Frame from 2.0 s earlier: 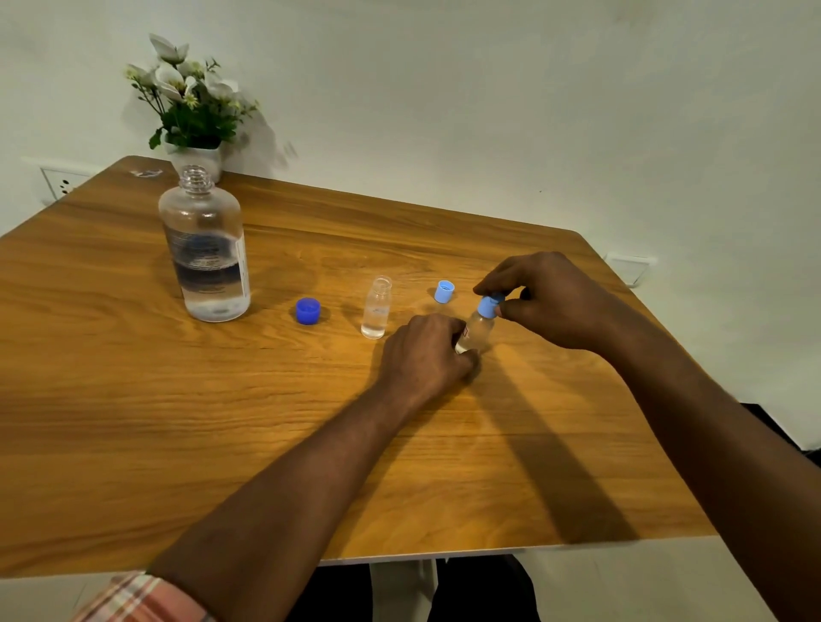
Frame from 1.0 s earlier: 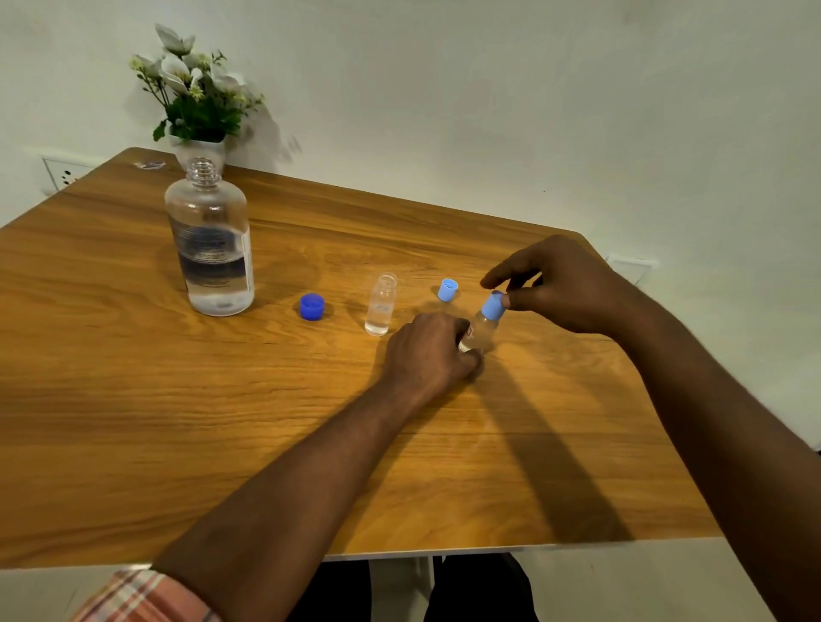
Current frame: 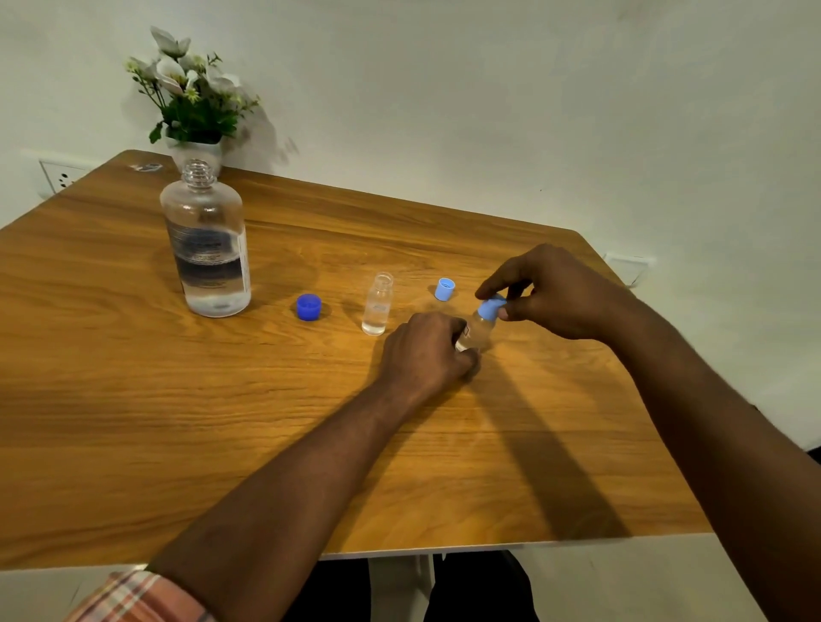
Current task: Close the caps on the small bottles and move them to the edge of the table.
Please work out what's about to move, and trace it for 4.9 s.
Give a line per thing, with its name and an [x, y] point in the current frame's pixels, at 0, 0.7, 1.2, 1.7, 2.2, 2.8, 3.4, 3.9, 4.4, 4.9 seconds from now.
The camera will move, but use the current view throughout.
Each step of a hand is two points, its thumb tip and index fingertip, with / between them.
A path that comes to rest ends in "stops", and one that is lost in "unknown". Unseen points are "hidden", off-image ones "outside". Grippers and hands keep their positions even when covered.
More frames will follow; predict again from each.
small clear plastic bottle: [476, 333] [477, 332] [479, 331] [516, 333] [512, 339] stops
small light blue cap: [490, 309] [487, 307] [494, 307] [534, 309] stops
small clear plastic bottle: [377, 305] [377, 305] [377, 305] [377, 305] [377, 305] [377, 305] [380, 305] [382, 307] [390, 313] [391, 316]
small light blue cap: [444, 289] [444, 289] [444, 289] [444, 289] [444, 289] [444, 289] [440, 290] [414, 291] [402, 283] [397, 285]
left hand: [477, 355]/[472, 340] [477, 358]/[463, 357] [462, 346]/[462, 358] [484, 355]/[462, 331] [468, 352]/[456, 328] [388, 322]/[351, 296] [391, 320]/[375, 314] [387, 319]/[379, 314] [387, 329]/[388, 332] [390, 327]/[391, 326]
right hand: [499, 311]/[474, 289] [488, 305]/[472, 284] [466, 340]/[471, 325] [504, 335]/[507, 334] [514, 340]/[535, 333] [441, 308]/[457, 288] [447, 291]/[460, 276] [412, 301]/[418, 282] [410, 288]/[388, 261] [390, 282]/[393, 272]

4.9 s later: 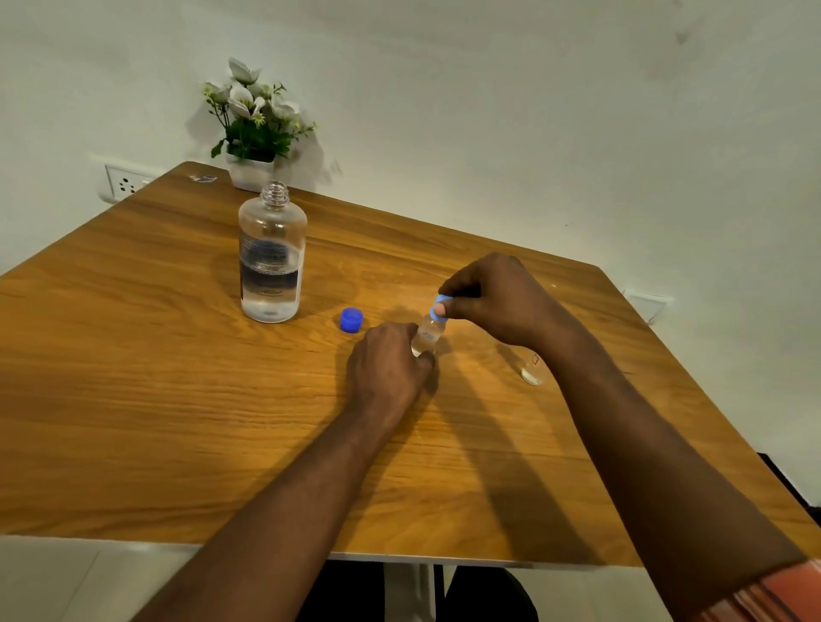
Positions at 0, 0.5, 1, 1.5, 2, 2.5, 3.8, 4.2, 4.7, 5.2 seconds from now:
small clear plastic bottle: [428, 335] [430, 335] [429, 335] [429, 337] [429, 336] [430, 338] [497, 342] stops
small light blue cap: [440, 307] [442, 308] [441, 309] [442, 313] [442, 312] [442, 312] [522, 320] stops
left hand: [428, 345]/[427, 344] [429, 345]/[427, 347] [431, 345]/[427, 345] [430, 347]/[428, 346] [433, 348]/[430, 343] [434, 348]/[428, 346] [443, 355]/[425, 321] [445, 353]/[428, 328] [444, 357]/[432, 334] [322, 328]/[321, 317]
right hand: [435, 303]/[436, 294] [443, 301]/[438, 292] [436, 299]/[440, 299] [432, 300]/[438, 302] [433, 301]/[438, 300] [448, 312]/[430, 289] [490, 343]/[495, 348] [494, 344]/[496, 354] [494, 362]/[503, 359] [351, 334]/[377, 311]

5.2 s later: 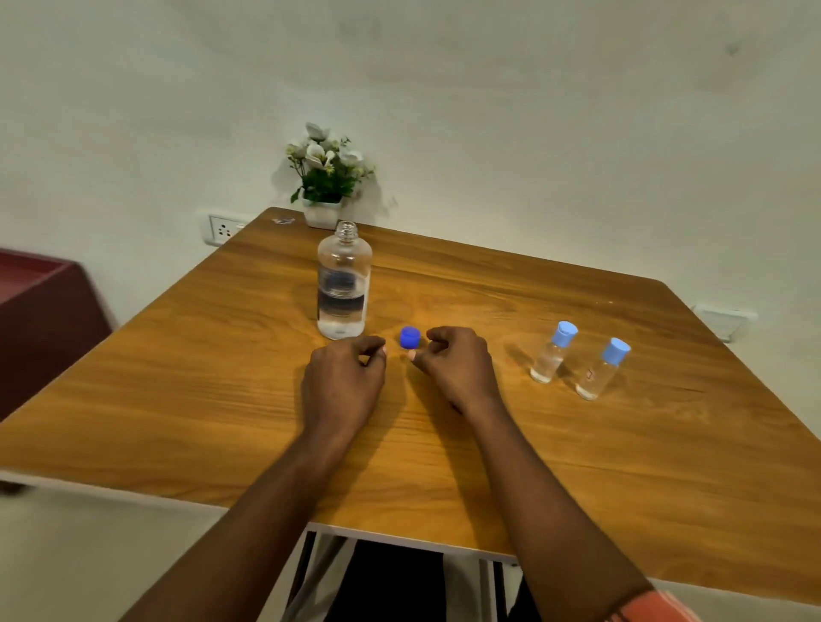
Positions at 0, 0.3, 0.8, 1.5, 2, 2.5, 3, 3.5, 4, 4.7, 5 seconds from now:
dark blue bottle cap: [409, 337] [409, 334] [375, 231] [343, 219] [343, 230] stops
left hand: [383, 344]/[381, 334] [365, 331]/[351, 313] [353, 325]/[296, 270] [356, 320]/[322, 285] stops
right hand: [407, 350]/[430, 329] [394, 340]/[414, 324] [381, 243]/[358, 211] [347, 222]/[322, 203] [314, 228]/[351, 205] [356, 218]/[329, 206] [321, 219]/[356, 210] [350, 222]/[334, 208] [317, 219]/[353, 212] [357, 218]/[333, 205] [346, 226]/[341, 213]

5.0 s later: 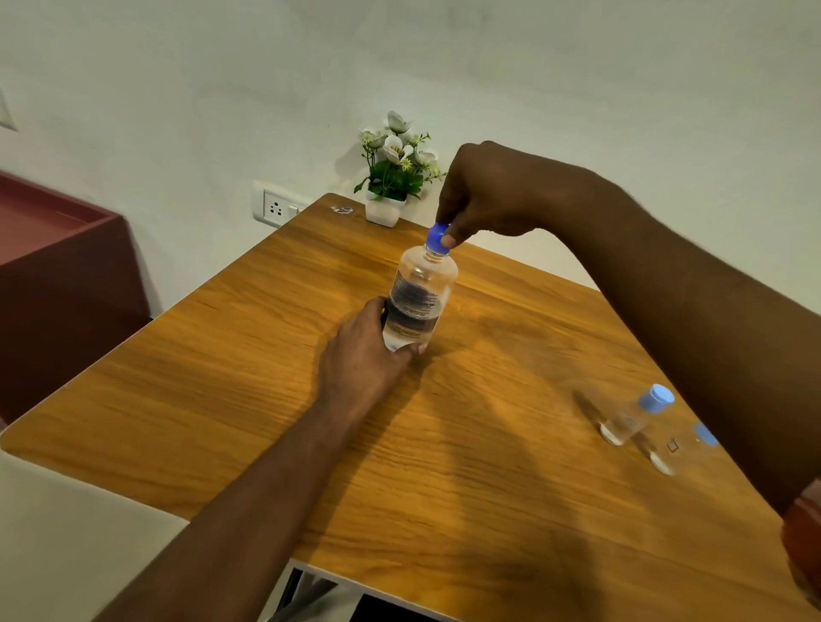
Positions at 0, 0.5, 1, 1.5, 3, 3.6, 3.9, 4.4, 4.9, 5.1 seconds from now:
small clear plastic bottle: [675, 451] [675, 451] [675, 451] [675, 451] [675, 451] [675, 451] [675, 451] [678, 448] [765, 459] [770, 438]
small light blue cap: [706, 435] [706, 435] [706, 435] [706, 435] [706, 435] [706, 435] [706, 435] [712, 429] [808, 443] [810, 421]
left hand: [425, 342]/[392, 298] [426, 342]/[394, 299] [426, 343]/[393, 298] [426, 343]/[394, 300] [436, 370]/[422, 339] [602, 462]/[592, 433] [656, 483]/[646, 450] [684, 485]/[669, 452] [740, 482]/[727, 446] [751, 450]/[736, 421]
right hand: [442, 241]/[435, 223] [412, 225]/[453, 238] [419, 197]/[469, 226] [435, 244]/[432, 229] [483, 334]/[481, 330] [612, 448]/[600, 438] [692, 479]/[715, 464] [670, 463]/[677, 447] [749, 464]/[766, 457] [755, 443]/[766, 438]

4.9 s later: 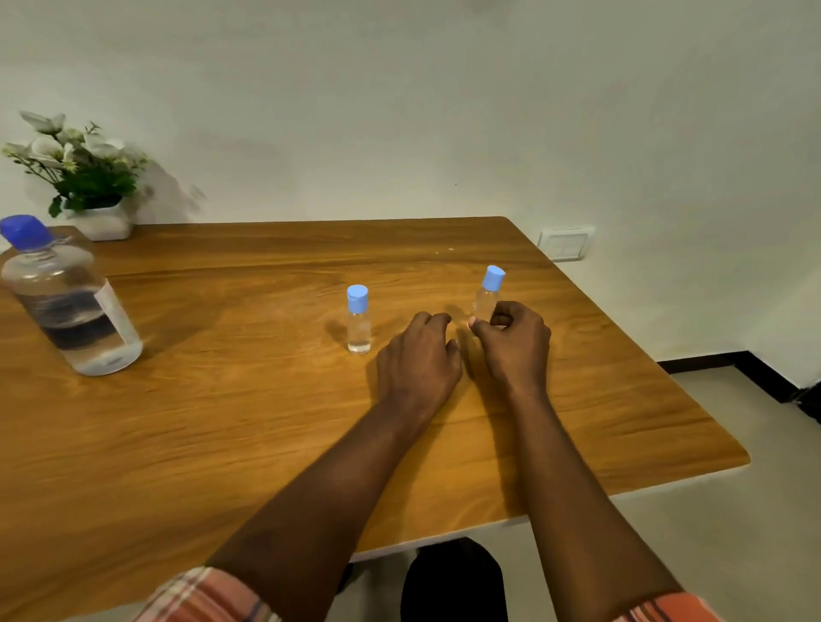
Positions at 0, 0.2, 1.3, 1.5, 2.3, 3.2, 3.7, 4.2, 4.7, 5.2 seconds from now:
small clear plastic bottle: [484, 305] [494, 286] [484, 209] stops
small light blue cap: [493, 278] [503, 260] [488, 192] stops
small clear plastic bottle: [359, 331] [359, 331] [359, 331] [359, 331] [359, 331] [359, 331] [364, 323] [445, 282] [462, 220] [458, 210]
small light blue cap: [358, 299] [358, 299] [358, 299] [358, 299] [358, 299] [358, 299] [362, 294] [449, 254] [464, 201] [460, 192]
left hand: [455, 335]/[447, 309] [471, 304]/[462, 285] [475, 221]/[465, 219] [475, 220]/[466, 218] [483, 241]/[476, 239] [350, 353]/[353, 344] [340, 339]/[336, 332] [431, 291]/[420, 279] [451, 227]/[442, 223] [449, 216]/[442, 219]
right hand: [470, 316]/[488, 303] [484, 296]/[496, 287] [476, 215]/[488, 211] [476, 217]/[488, 213] [488, 246]/[499, 234] [366, 348]/[388, 320] [353, 340]/[361, 326] [436, 291]/[442, 284] [456, 224]/[463, 224] [454, 217]/[462, 217]

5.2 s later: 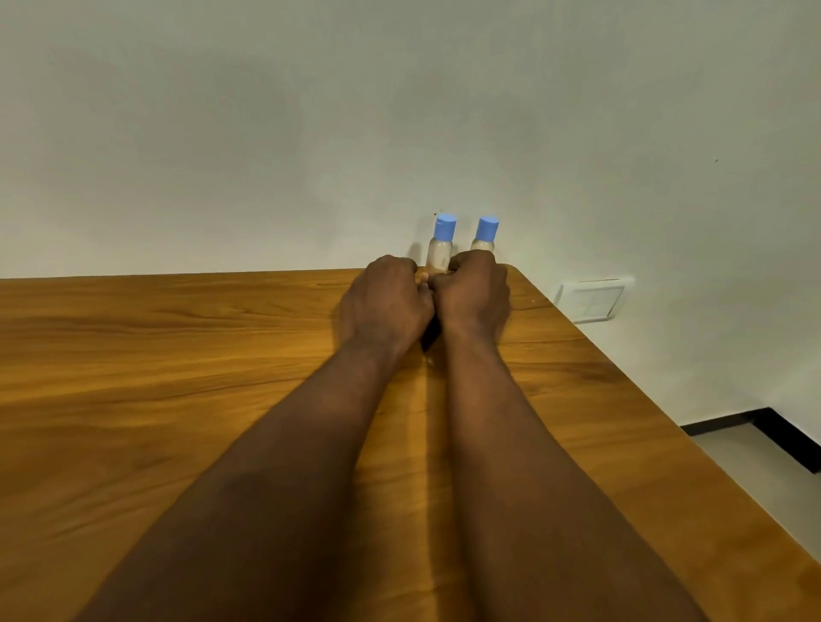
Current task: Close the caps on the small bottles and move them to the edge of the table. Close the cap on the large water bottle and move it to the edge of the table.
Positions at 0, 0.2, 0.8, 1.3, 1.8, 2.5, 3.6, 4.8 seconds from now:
left hand: [424, 272]/[411, 274] [425, 271]/[412, 273] [413, 306]/[398, 294] [232, 561]/[237, 481] unknown
right hand: [432, 269]/[446, 269] [433, 267]/[449, 268] [434, 302]/[446, 290] [277, 524]/[318, 473] unknown

